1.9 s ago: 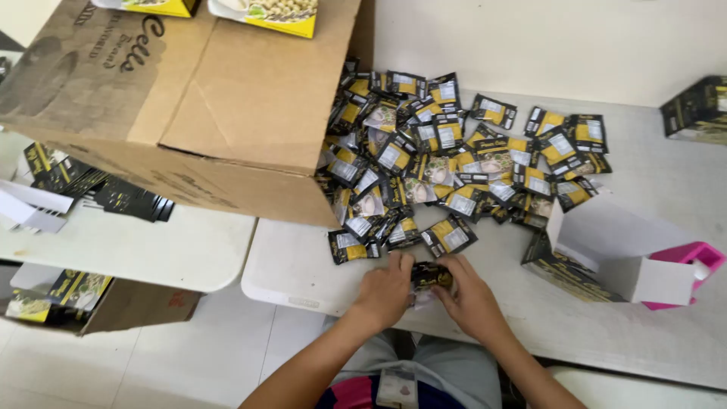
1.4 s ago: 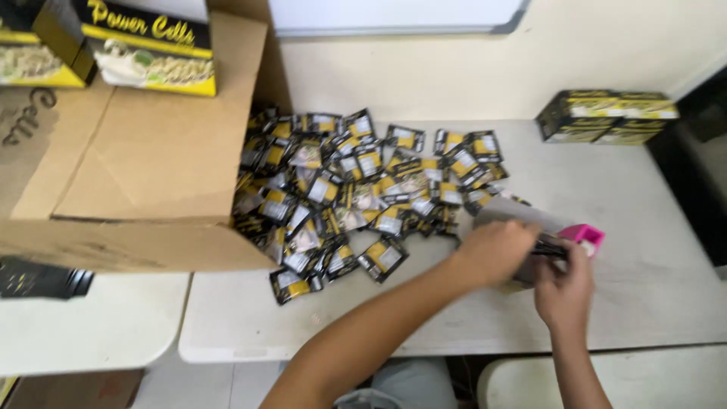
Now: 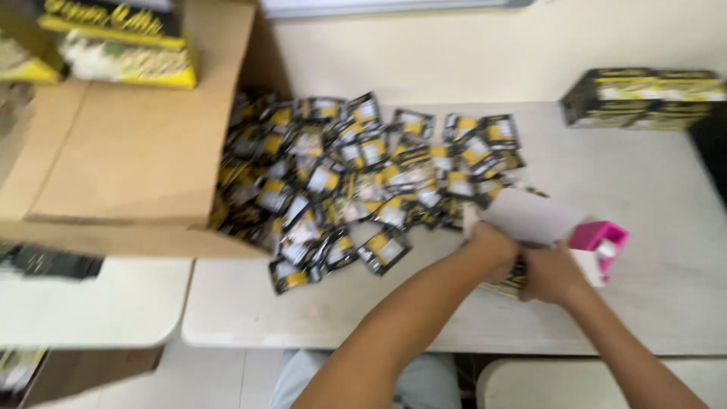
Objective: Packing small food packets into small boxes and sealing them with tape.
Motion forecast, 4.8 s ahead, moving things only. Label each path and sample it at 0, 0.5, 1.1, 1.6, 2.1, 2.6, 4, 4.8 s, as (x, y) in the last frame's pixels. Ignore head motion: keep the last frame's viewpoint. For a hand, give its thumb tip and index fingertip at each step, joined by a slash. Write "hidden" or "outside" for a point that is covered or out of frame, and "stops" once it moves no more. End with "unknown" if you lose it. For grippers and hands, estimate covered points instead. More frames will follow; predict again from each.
stack of black and yellow packets: (518, 268) (499, 262) stops
stack of black and yellow packets: hidden hidden (325, 300) (335, 311) (338, 289) (345, 284) (339, 305) (400, 294)
left hand: (488, 286)/(496, 263) (455, 280)/(472, 259) (338, 314)/(344, 280) (331, 298)/(336, 270) (366, 316)/(363, 285) (407, 283)/(400, 269) (335, 312)/(343, 269) (396, 304)/(401, 289)
right hand: (530, 301)/(517, 256) (510, 300)/(527, 237) (386, 307)/(393, 268) (378, 312)/(373, 288) (379, 272)/(384, 242) (366, 195)/(360, 182) (360, 322)/(366, 277) (425, 300)/(423, 279)

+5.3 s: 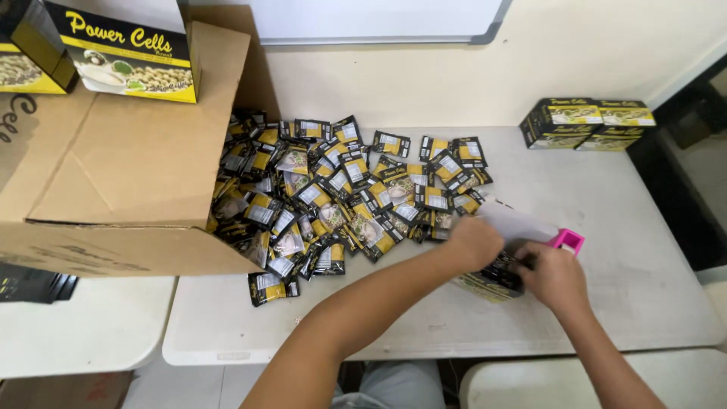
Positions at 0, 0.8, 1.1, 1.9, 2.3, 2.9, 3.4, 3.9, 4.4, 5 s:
black and yellow Power Cells box: (502, 261) (502, 261) (502, 261) (502, 261) (502, 261) (502, 261) (508, 251) (470, 253) (418, 256) (419, 250)
stack of black and yellow packets: (505, 266) (469, 249) (469, 249) (469, 249) hidden hidden hidden hidden hidden hidden
small bunch of black and yellow packets: hidden hidden (353, 246) (423, 318) (529, 252) (500, 249) (510, 257) hidden hidden hidden
black and yellow food packet: hidden hidden (361, 274) (382, 280) (382, 280) (382, 280) (382, 280) (380, 353) (422, 260) (411, 251)
left hand: (488, 252)/(486, 252) (354, 274)/(340, 250) (354, 324)/(341, 297) (345, 310)/(337, 276) (502, 236)/(509, 228) (488, 244)/(488, 243) (500, 249)/(496, 244) (446, 279)/(473, 267) (433, 313)/(433, 263) (407, 269)/(392, 233)
right hand: (512, 267)/(520, 256) (413, 258)/(415, 246) (359, 276)/(369, 259) (417, 317)/(424, 303) (530, 272)/(526, 256) (510, 248)/(503, 231) (444, 308)/(448, 290) (378, 362)/(381, 354) (459, 293)/(469, 275) (481, 255)/(474, 247)

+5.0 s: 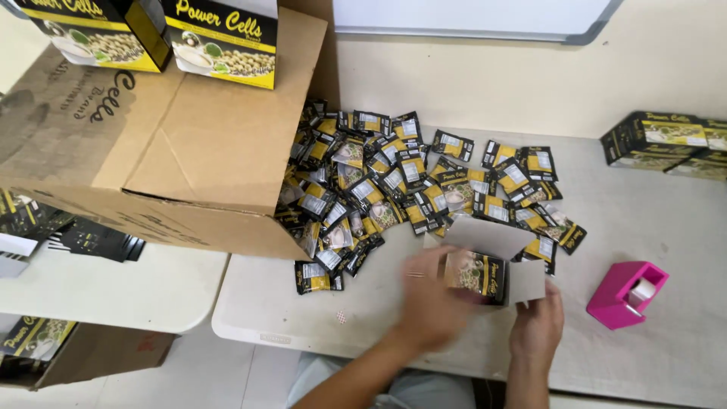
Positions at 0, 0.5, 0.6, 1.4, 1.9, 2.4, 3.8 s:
black and yellow Power Cells box: (479, 273) (463, 299) (459, 303) (462, 295) (461, 291) stops
pink tape dispenser: (627, 294) (627, 294) (627, 294) (627, 294) (643, 295) (567, 318) (561, 313)
left hand: (471, 295)/(457, 253) (440, 294)/(441, 280) (438, 313)/(442, 301) (441, 319)/(461, 303) (485, 326)/(500, 292) (545, 349)/(599, 304) (450, 316)/(461, 287)
right hand: (549, 289)/(541, 279) (486, 317)/(501, 295) (486, 332)/(492, 304) (486, 335)/(477, 317) (611, 298)/(681, 315) (575, 336)/(570, 328) (466, 323)/(510, 291)

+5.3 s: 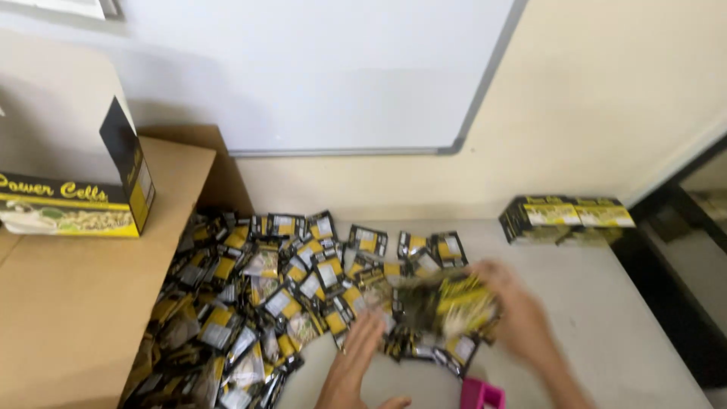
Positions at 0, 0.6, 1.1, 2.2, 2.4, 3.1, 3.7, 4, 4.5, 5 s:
black and yellow Power Cells box: (452, 304) (496, 219) stops
black and yellow Power Cells box: (74, 193) (74, 193) (74, 193) (206, 156) (281, 175) (389, 220) stops
large cardboard carton: (74, 301) (74, 301) (74, 301) (23, 296) (46, 279) stops
left hand: (407, 394)/(380, 320) (300, 362)/(271, 325) (193, 388)/outside outside outside outside/(284, 386) outside outside/(364, 388) outside outside
right hand: (476, 318)/(471, 267) (439, 254)/(473, 226) (275, 270)/(304, 239) (237, 161)/(241, 152) (305, 176)/(320, 165) outside outside outside outside/(406, 391) (394, 391)/(398, 371)

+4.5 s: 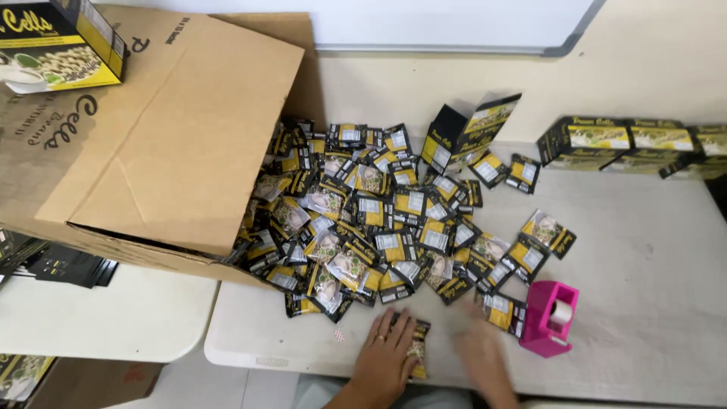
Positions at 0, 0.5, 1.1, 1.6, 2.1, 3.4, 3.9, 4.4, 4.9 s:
black and yellow Power Cells box: (463, 134) (463, 134) (463, 134) (463, 134) (512, 146) (486, 238) (489, 254) stops
stack of black and yellow packets: (409, 344) (390, 335) (396, 338) (402, 331) (407, 338) (407, 338) (407, 338) (408, 355) (412, 344)
left hand: (415, 357)/(409, 319) (454, 397)/(451, 356) (378, 360)/(389, 328) (387, 353)/(378, 310) (384, 271)/(366, 236) (450, 233)/(449, 246) (428, 244)/(411, 236) (389, 368)/(394, 328) (393, 359)/(391, 324)
right hand: (454, 335)/(459, 307) (450, 303)/(454, 287) (489, 384)/(482, 359) (427, 280)/(424, 263) (540, 161)/(531, 164) (522, 265)/(525, 258) (554, 311)/(544, 308) (415, 364)/(420, 322) (417, 371)/(423, 319)

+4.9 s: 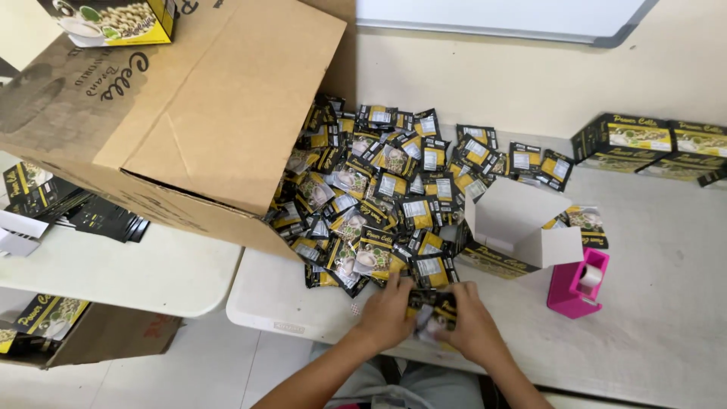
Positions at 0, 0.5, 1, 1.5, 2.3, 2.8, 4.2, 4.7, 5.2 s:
stack of black and yellow packets: (431, 311) (434, 298) (548, 241) (513, 253) (499, 249) stops
stack of black and yellow packets: hidden hidden hidden hidden (412, 319) (408, 318) (417, 307) (425, 320) (432, 303)
left hand: (412, 324)/(412, 291) (414, 302)/(419, 278) (515, 243)/(529, 224) (487, 265)/(497, 247) (421, 355)/(412, 313) (411, 340)/(407, 304) (405, 295)/(384, 248) (403, 343)/(408, 298) (408, 309)/(406, 281)
right hand: (434, 335)/(444, 289) (439, 320)/(445, 283) (540, 246)/(556, 232) (514, 283)/(514, 243) (415, 279)/(432, 245) (458, 347)/(467, 347) (463, 288)/(472, 269) (426, 337)/(433, 313) (427, 323)/(446, 295)

